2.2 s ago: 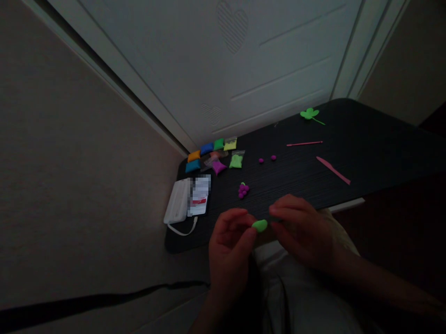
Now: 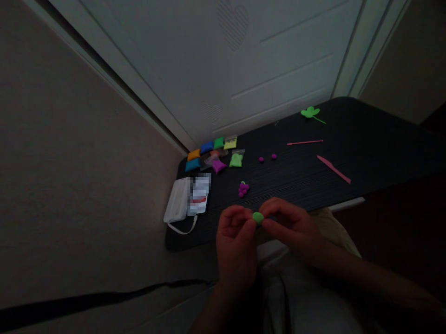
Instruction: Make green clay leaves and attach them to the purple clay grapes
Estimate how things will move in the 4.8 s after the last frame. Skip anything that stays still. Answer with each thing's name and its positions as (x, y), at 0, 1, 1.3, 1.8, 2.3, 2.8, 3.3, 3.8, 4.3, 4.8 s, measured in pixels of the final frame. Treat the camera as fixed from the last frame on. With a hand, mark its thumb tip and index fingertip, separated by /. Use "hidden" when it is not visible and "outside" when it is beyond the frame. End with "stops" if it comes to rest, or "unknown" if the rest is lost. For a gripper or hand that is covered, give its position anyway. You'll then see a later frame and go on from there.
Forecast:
right hand: (264, 223)/(260, 222) (263, 225)/(262, 225) (263, 225)/(263, 227) (262, 224)/(262, 225) (263, 220)/(263, 222) (264, 216)/(265, 217) (263, 215)/(266, 216) (264, 213)/(265, 215) (263, 214)/(264, 214) (263, 216)/(265, 216)

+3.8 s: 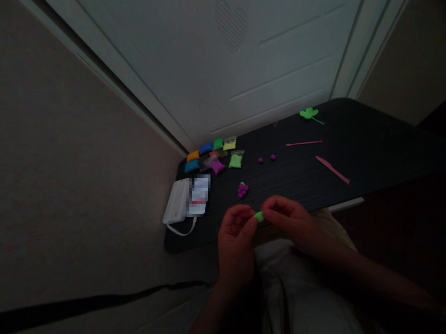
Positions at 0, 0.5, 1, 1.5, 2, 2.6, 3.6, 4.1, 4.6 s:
left hand: (254, 219)/(246, 210) (253, 217)/(244, 210) (256, 219)/(246, 210) (257, 219)/(246, 211) (254, 220)/(245, 207) (262, 230)/(250, 211) (253, 224)/(255, 219) (254, 224)/(257, 218) (256, 221)/(259, 218)
right hand: (263, 213)/(264, 216) (263, 215)/(264, 215) (262, 217)/(264, 217) (263, 216)/(264, 216) (266, 228)/(263, 224) (264, 219)/(264, 221) (267, 223)/(264, 221) (266, 222)/(264, 221) (264, 219)/(263, 217)

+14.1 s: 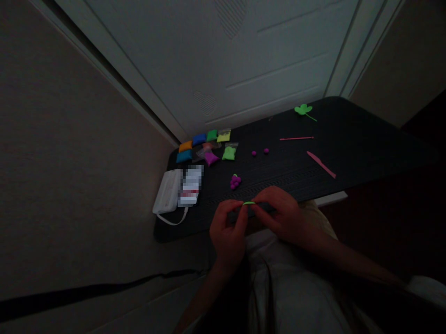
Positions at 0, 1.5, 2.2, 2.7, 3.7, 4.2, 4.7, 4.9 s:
small green clay leaf: (249, 203) (249, 203) (249, 202) (249, 203) (263, 181) (273, 180) (269, 182) (268, 180)
purple clay grape bunch with green stem: (236, 182) (236, 182) (236, 182) (236, 182) (235, 179) (243, 183) (249, 186) (250, 186)
left hand: (243, 209)/(241, 205) (245, 208)/(244, 204) (245, 208)/(244, 205) (246, 209)/(247, 205) (239, 182)/(232, 168) (249, 197)/(227, 174) (255, 198)/(234, 179) (255, 197)/(237, 178)

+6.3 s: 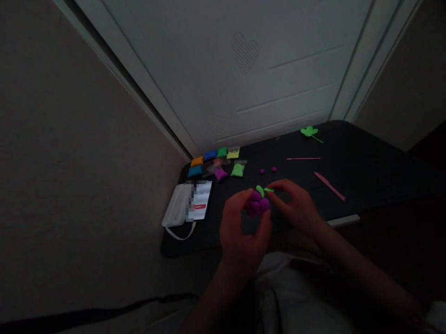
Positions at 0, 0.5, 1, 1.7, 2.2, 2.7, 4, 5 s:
small green clay leaf: (269, 190) (269, 201) stops
purple clay grape bunch with green stem: (256, 202) (254, 207) (266, 213) (267, 215) (266, 215) (270, 219) (274, 229) (277, 229)
left hand: (264, 215)/(251, 192) (240, 201)/(258, 194) (255, 209)/(260, 201) (264, 214)/(266, 204) (263, 213)/(265, 203) (274, 229)/(264, 205) (281, 250)/(264, 213) (282, 250)/(267, 211)
right hand: (271, 195)/(268, 190) (270, 204)/(267, 200) (278, 221)/(277, 212) (279, 216)/(273, 211) (276, 216)/(273, 212) (287, 208)/(284, 207) (289, 221)/(277, 202) (290, 228)/(286, 214)

